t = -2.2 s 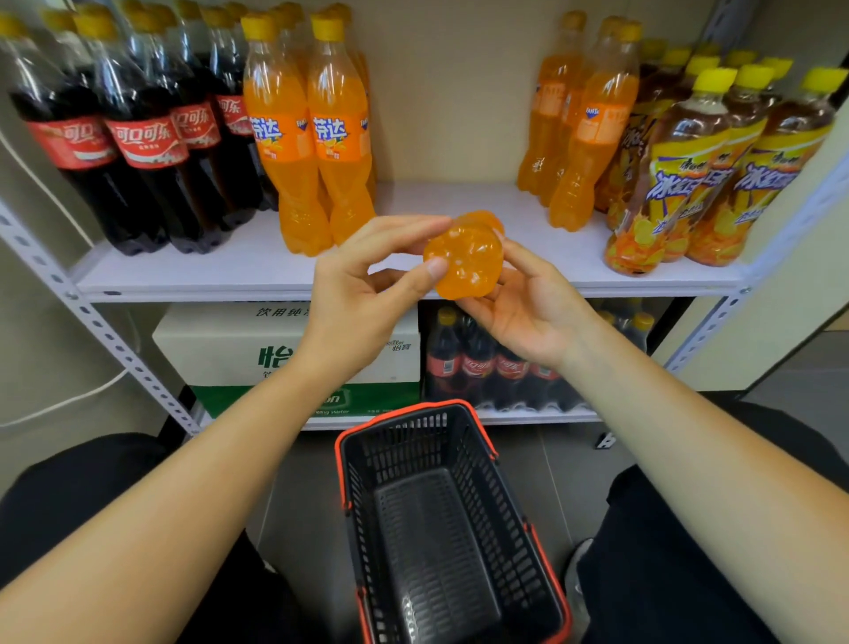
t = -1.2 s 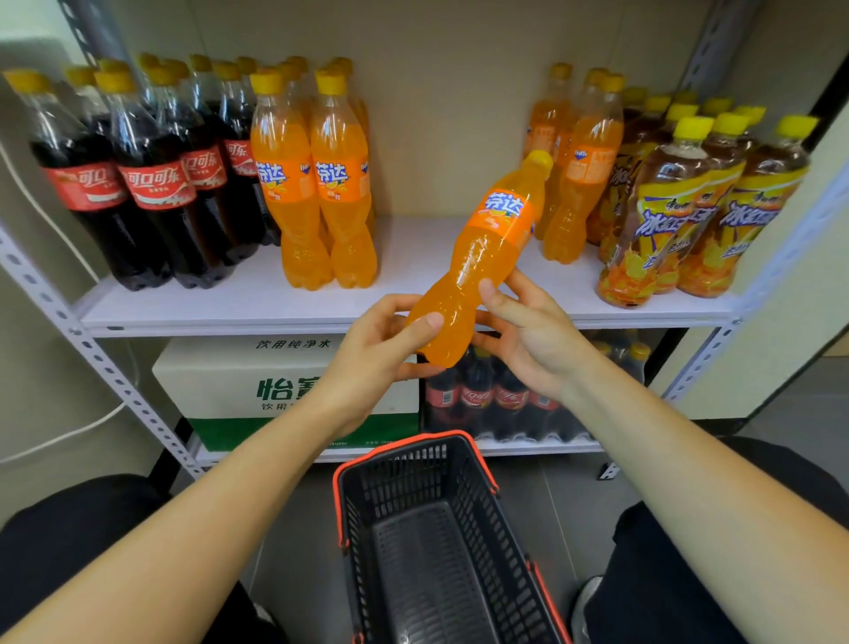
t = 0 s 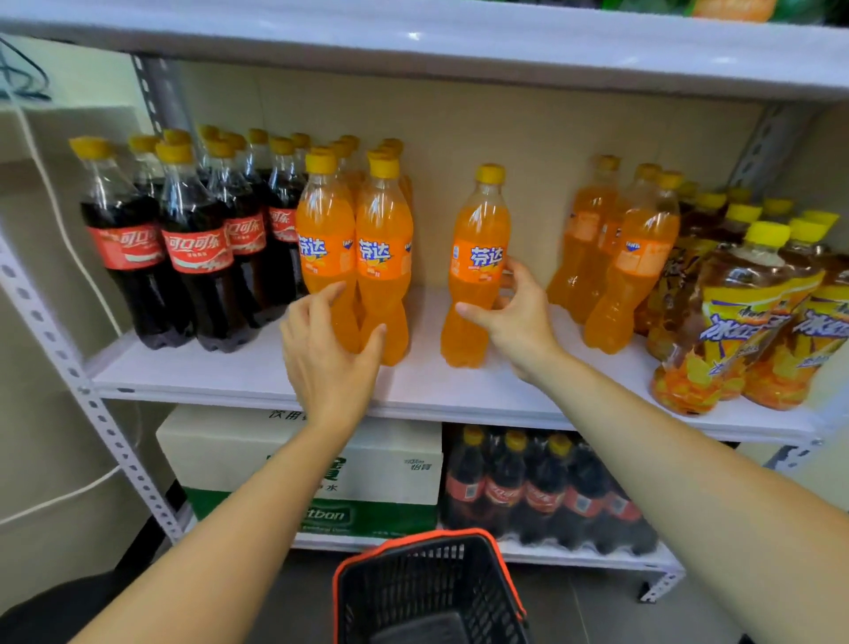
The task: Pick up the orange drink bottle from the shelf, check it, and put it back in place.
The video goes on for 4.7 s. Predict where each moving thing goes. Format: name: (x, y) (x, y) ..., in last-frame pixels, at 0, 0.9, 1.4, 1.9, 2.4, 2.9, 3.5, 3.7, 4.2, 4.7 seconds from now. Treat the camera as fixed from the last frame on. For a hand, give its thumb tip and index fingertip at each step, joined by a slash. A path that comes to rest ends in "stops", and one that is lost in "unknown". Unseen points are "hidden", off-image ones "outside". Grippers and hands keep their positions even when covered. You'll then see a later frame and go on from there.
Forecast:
orange Fanta bottle: (476, 270) (436, 223) stops
orange Fanta bottle: (637, 266) (637, 266) (637, 266) (637, 266) (627, 263) (583, 304) (528, 429) (519, 431) (518, 439) (506, 460)
left hand: (381, 326)/(338, 286) (394, 337)/(357, 300) (396, 334)/(363, 308) (408, 384)/(394, 353) (445, 399)/(437, 391) (480, 389)/(484, 373) (489, 378)/(492, 339) (493, 383)/(503, 356) (485, 389)/(491, 361) (497, 393)/(489, 373)
right hand: (453, 302)/(488, 258) (421, 259)/(441, 231) (429, 286)/(456, 258) (581, 323)/(642, 304) (587, 306)/(621, 287) (560, 370)/(567, 329) (542, 504)/(494, 443) (525, 483)/(486, 449) (541, 454)/(500, 441) (501, 475)/(488, 450)

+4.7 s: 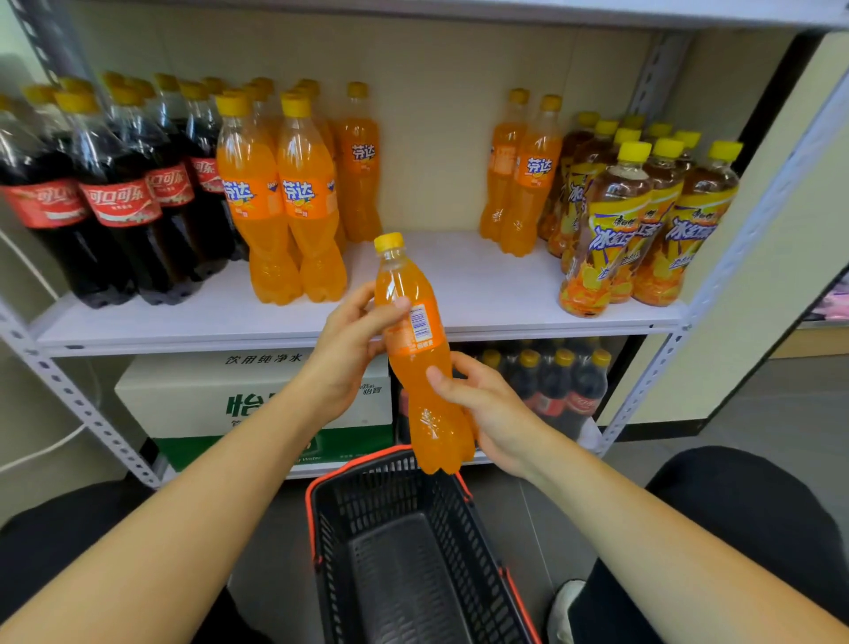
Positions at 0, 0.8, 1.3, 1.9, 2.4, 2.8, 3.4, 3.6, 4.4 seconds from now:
orange Fanta bottle: (421, 353) (419, 363) (422, 377) (440, 392) (449, 391) (452, 391) (449, 398) (465, 367) (475, 309)
left hand: (413, 303)/(409, 291) (401, 316)/(395, 284) (406, 324)/(404, 301) (428, 342)/(425, 302) (429, 371)/(426, 365) (408, 330)/(430, 315) (394, 313)/(392, 303) (420, 355)/(417, 337) (427, 353)/(434, 328)
right hand: (421, 369)/(416, 357) (437, 355)/(411, 363) (433, 357)/(410, 369) (422, 420)/(433, 356) (437, 426)/(439, 355) (437, 421)/(443, 351) (435, 408)/(437, 352) (459, 355)/(459, 331) (459, 321)/(466, 291)

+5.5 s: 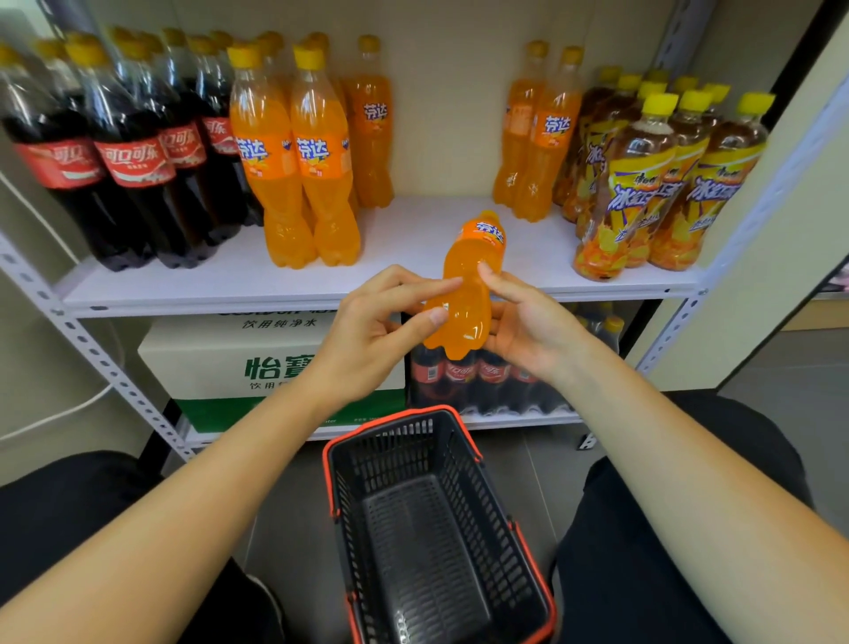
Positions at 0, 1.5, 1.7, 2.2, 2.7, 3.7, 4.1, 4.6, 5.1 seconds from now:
orange Fanta bottle: (468, 281) (419, 162) (402, 147) (377, 136) stops
orange Fanta bottle: (550, 135) (550, 135) (550, 135) (550, 135) (550, 135) (552, 137) (529, 150) (503, 256) (459, 301)
left hand: (438, 309)/(452, 277) (342, 237)/(279, 202) (352, 232)/(246, 195) (352, 218)/(250, 177) (354, 218)/(251, 174) (422, 276)/(420, 271) (421, 281)/(420, 273) (457, 243)/(453, 219) (464, 295)/(444, 257)
right hand: (474, 265)/(460, 268) (407, 213)/(427, 178) (392, 197)/(414, 163) (376, 189)/(392, 164) (371, 184)/(385, 172) (513, 174)/(549, 165) (506, 189)/(527, 176) (478, 303)/(501, 286) (440, 348)/(455, 307)

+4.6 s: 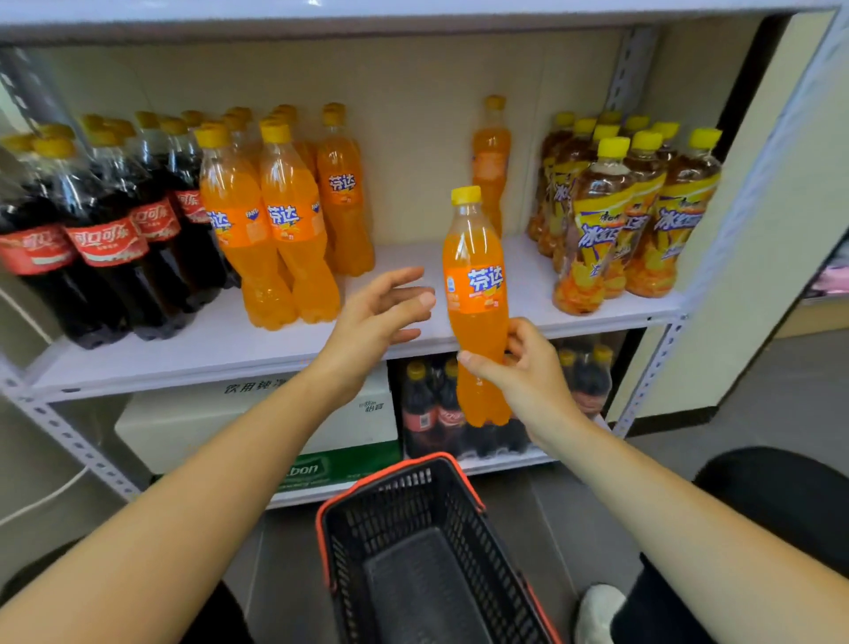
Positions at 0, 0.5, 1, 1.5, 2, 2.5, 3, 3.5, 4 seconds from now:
orange Fanta bottle: (478, 305) (438, 356) (426, 368) (431, 363) (441, 361) (436, 363) (435, 371) (431, 374) (430, 382)
left hand: (431, 297)/(426, 272) (442, 349)/(421, 310) (426, 336)/(421, 318) (433, 334)/(421, 310) (432, 330)/(421, 296) (413, 323)/(419, 293) (419, 339)/(424, 299) (424, 340)/(419, 293) (425, 335)/(424, 303)
right hand: (459, 353)/(480, 333) (424, 403)/(437, 358) (413, 413)/(439, 366) (421, 411)/(442, 362) (427, 404)/(449, 352) (428, 401)/(439, 349) (426, 409)/(430, 357) (425, 398)/(430, 354) (419, 393)/(431, 338)

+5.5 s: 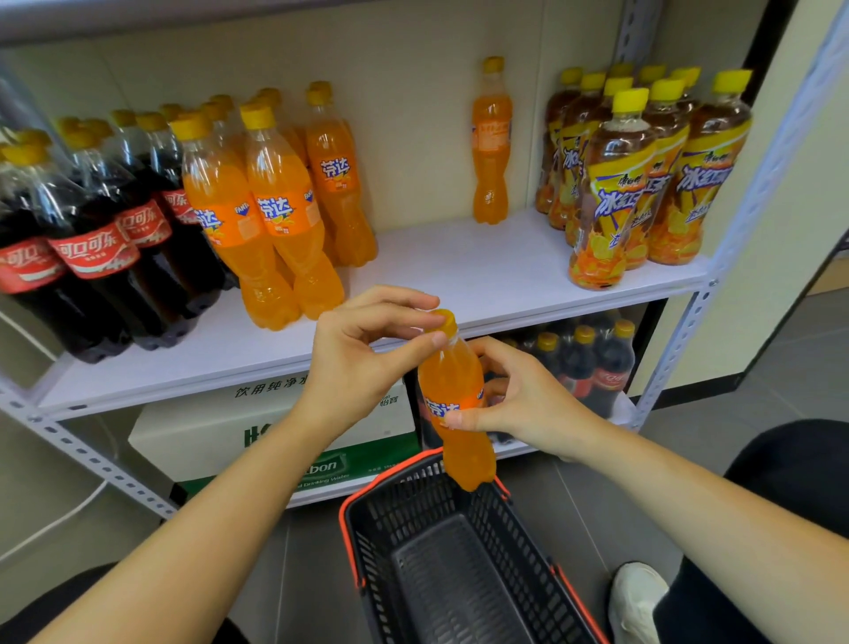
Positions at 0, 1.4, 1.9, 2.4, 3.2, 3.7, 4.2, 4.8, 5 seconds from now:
orange Fanta bottle: (455, 401) (448, 311) (439, 319) (442, 303) (389, 193) (341, 198) (335, 193) stops
left hand: (441, 336)/(440, 313) (438, 361)/(426, 286) (411, 324)/(413, 282) (430, 371)/(416, 296) (320, 291)/(290, 266) (323, 287)/(283, 266) (345, 306)/(319, 283) (424, 327)/(402, 312) (424, 328)/(402, 313)
right hand: (442, 411)/(446, 355) (475, 285)/(457, 293) (466, 290)/(450, 292) (460, 283)/(441, 287) (380, 243)/(396, 197) (348, 248)/(356, 187) (373, 256)/(374, 230) (470, 211)/(491, 187) (469, 208)/(486, 188)

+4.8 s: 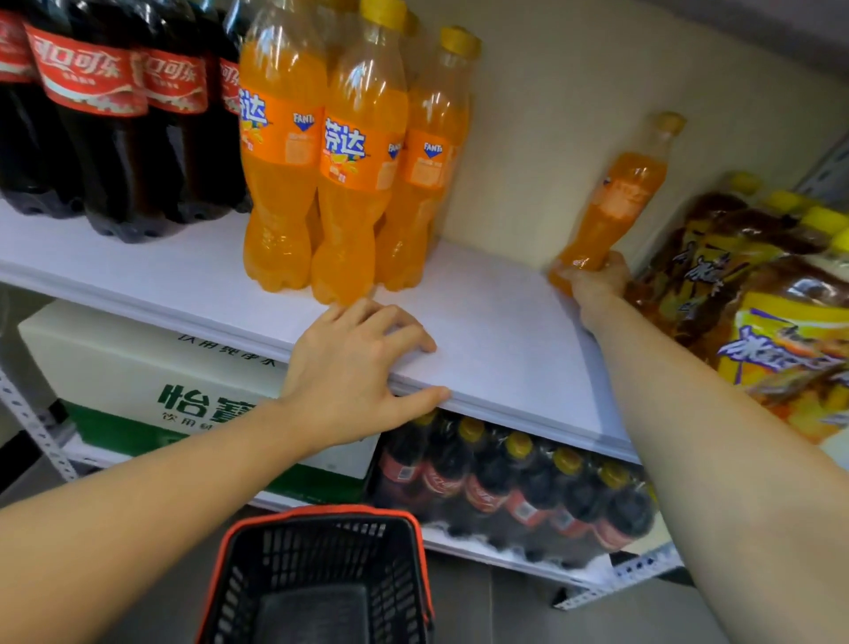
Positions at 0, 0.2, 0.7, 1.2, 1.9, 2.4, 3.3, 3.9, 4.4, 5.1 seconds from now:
orange Fanta bottle: (616, 207) (614, 206) (609, 219) (571, 350) (478, 413) (475, 433) (481, 459) (486, 461) (500, 438) (521, 471)
left hand: (446, 384)/(426, 346) (445, 385)/(426, 348) (444, 362)/(429, 343) (531, 360)/(494, 272) (497, 357)/(481, 319) (489, 400)/(468, 312) (485, 372)/(492, 342) (494, 365)/(484, 331) (490, 350)/(453, 287) (506, 312)/(524, 275)
right hand: (549, 267)/(583, 253) (550, 263)/(580, 252) (534, 294)/(556, 277) (491, 458)/(508, 405) (457, 460)/(475, 414) (463, 455)/(472, 414) (481, 447)/(471, 414) (475, 446)/(483, 407) (503, 418)/(488, 379) (486, 482)/(502, 399)

